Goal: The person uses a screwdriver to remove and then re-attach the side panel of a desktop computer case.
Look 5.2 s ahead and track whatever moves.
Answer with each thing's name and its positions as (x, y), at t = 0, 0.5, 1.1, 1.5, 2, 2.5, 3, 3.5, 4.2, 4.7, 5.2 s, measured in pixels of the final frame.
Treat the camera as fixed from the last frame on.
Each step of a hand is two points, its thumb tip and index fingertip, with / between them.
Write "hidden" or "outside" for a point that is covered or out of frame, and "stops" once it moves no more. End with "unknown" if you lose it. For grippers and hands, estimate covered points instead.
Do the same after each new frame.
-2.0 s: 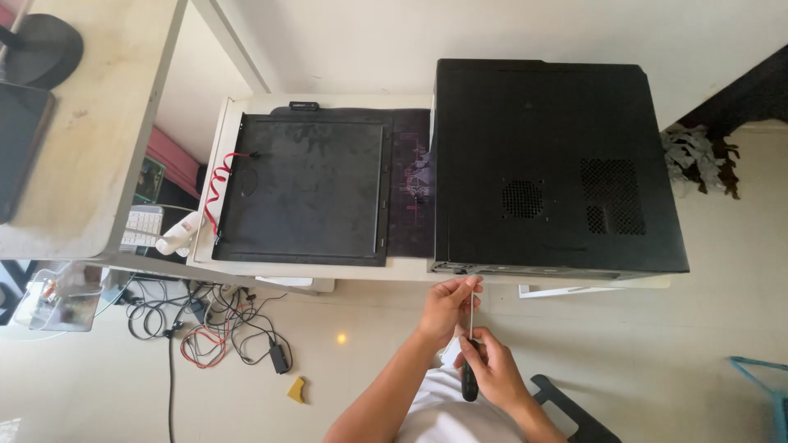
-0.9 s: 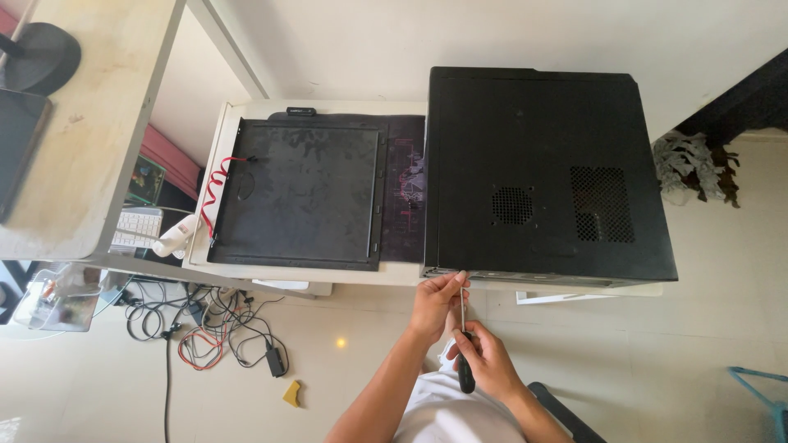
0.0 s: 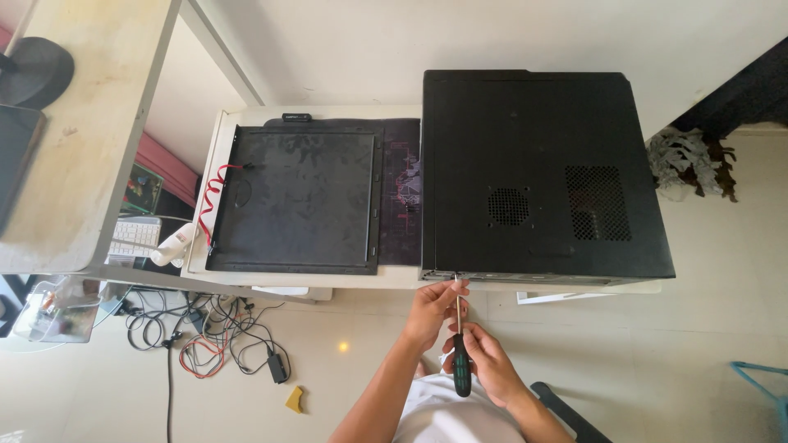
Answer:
left hand: (459, 282)/(470, 290) (460, 281)/(462, 290) (457, 281)/(460, 287) (459, 303)/(466, 309) (461, 305)/(458, 317) (467, 300)/(459, 318) (469, 296)/(467, 317) (466, 293)/(468, 307) (464, 287)/(464, 298) (461, 288)/(460, 298) (454, 279)/(457, 285)
right hand: (466, 332)/(450, 330) (451, 344)/(459, 349) (454, 343)/(442, 345) (464, 322)/(447, 326) (460, 334)/(443, 337) (465, 333)/(446, 348) (462, 335)/(453, 346) (466, 340)/(472, 351) (465, 339)/(445, 343) (463, 338)/(445, 348) (459, 332)/(443, 342)

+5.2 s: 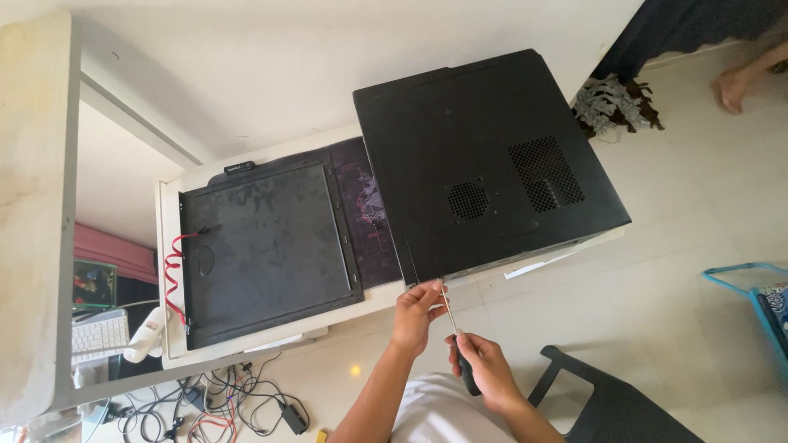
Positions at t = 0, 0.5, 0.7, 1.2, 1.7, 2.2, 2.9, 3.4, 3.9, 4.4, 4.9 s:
black and green screwdriver: (459, 338) (457, 338) (459, 338) (458, 339) (459, 339) (458, 339) (444, 325) (418, 318) (416, 318) (421, 316) (423, 316)
left hand: (439, 283)/(444, 288) (447, 291)/(452, 297) (448, 292)/(455, 295) (447, 292)/(451, 297) (440, 284)/(447, 284) (440, 285)/(447, 285) (428, 272)/(435, 277) (417, 273)/(426, 273) (383, 247)/(375, 233) (386, 283)/(379, 265) (402, 303)/(416, 303)
right hand: (459, 333)/(447, 348) (452, 337)/(452, 353) (463, 333)/(445, 347) (460, 333)/(447, 351) (467, 327)/(449, 352) (466, 326)/(445, 348) (447, 323)/(434, 333) (426, 310)/(407, 326) (416, 310)/(406, 327) (427, 306)/(406, 319) (425, 312)/(418, 323)

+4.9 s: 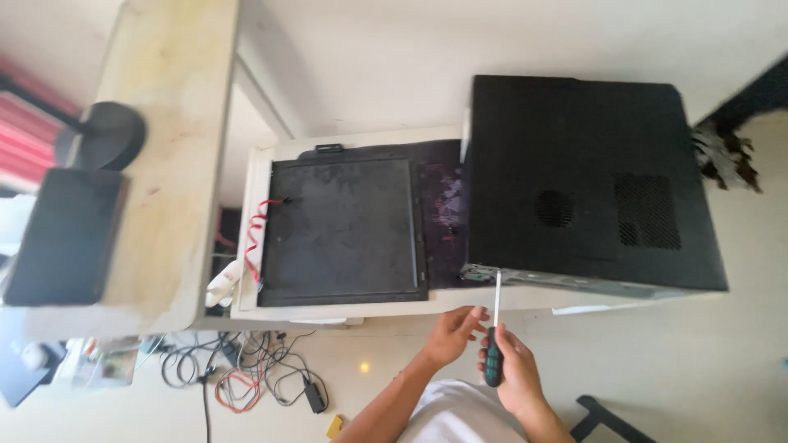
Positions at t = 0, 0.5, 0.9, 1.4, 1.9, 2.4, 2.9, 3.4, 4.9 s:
left hand: (478, 310)/(488, 314) (499, 278)/(505, 294) (491, 254)/(500, 278) (491, 255)/(501, 280) (491, 256)/(501, 279) (490, 255)/(500, 277) (490, 258)/(500, 280) (441, 229)/(441, 217) (513, 220)/(513, 219)

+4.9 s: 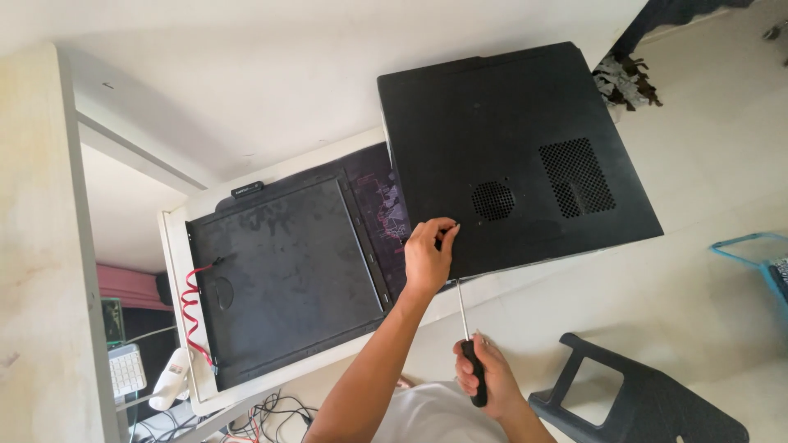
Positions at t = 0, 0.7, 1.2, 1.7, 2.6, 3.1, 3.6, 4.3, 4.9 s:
black and green screwdriver: (468, 342) (468, 345) (472, 334) (476, 325) (478, 335) (470, 338) stops

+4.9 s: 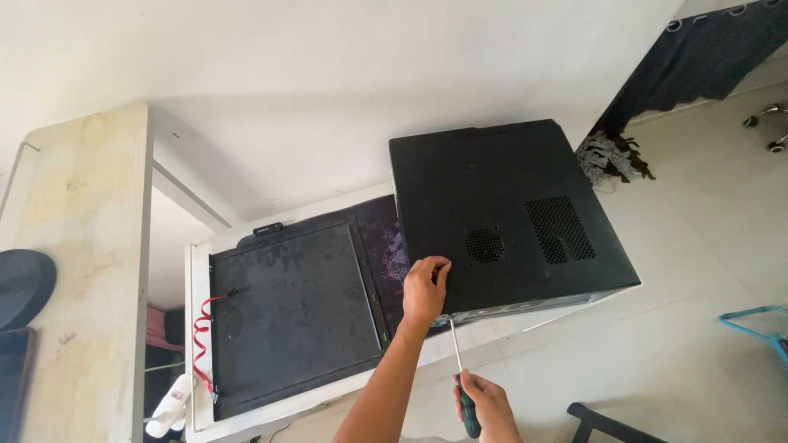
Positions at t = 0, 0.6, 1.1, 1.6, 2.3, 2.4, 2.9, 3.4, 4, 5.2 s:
right hand: (461, 366)/(453, 385) (466, 365)/(446, 379) (470, 365)/(450, 384) (471, 363)/(451, 382) (450, 378)/(450, 391) (455, 375)/(450, 395) (453, 375)/(452, 386) (461, 367)/(435, 381) (462, 365)/(446, 384) (456, 365)/(443, 376)

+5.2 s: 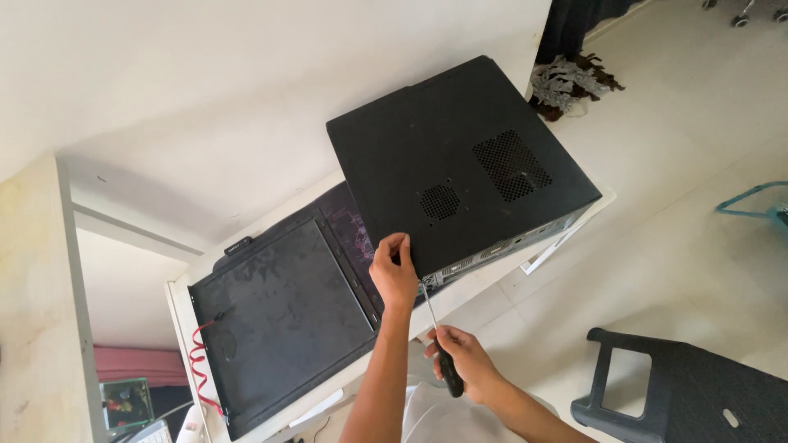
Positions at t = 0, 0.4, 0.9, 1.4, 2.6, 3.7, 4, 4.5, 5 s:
black and green screwdriver: (440, 338) (498, 316) (592, 238) (586, 253) (437, 378) (492, 366) (515, 348) (567, 324) (567, 321)
left hand: (404, 240)/(405, 237) (389, 237)/(390, 232) (385, 240)/(384, 235) (396, 317)/(399, 319) (386, 343)/(399, 347) (454, 309)/(461, 315) (499, 285)/(501, 289) (563, 265)/(560, 260) (559, 263)/(558, 260)
right hand: (438, 326)/(429, 340) (499, 309)/(483, 321) (581, 229)/(591, 213) (571, 244)/(570, 236) (430, 382)/(434, 402) (481, 362)/(485, 376) (516, 340)/(496, 339) (571, 312)/(552, 323) (570, 308)/(552, 320)

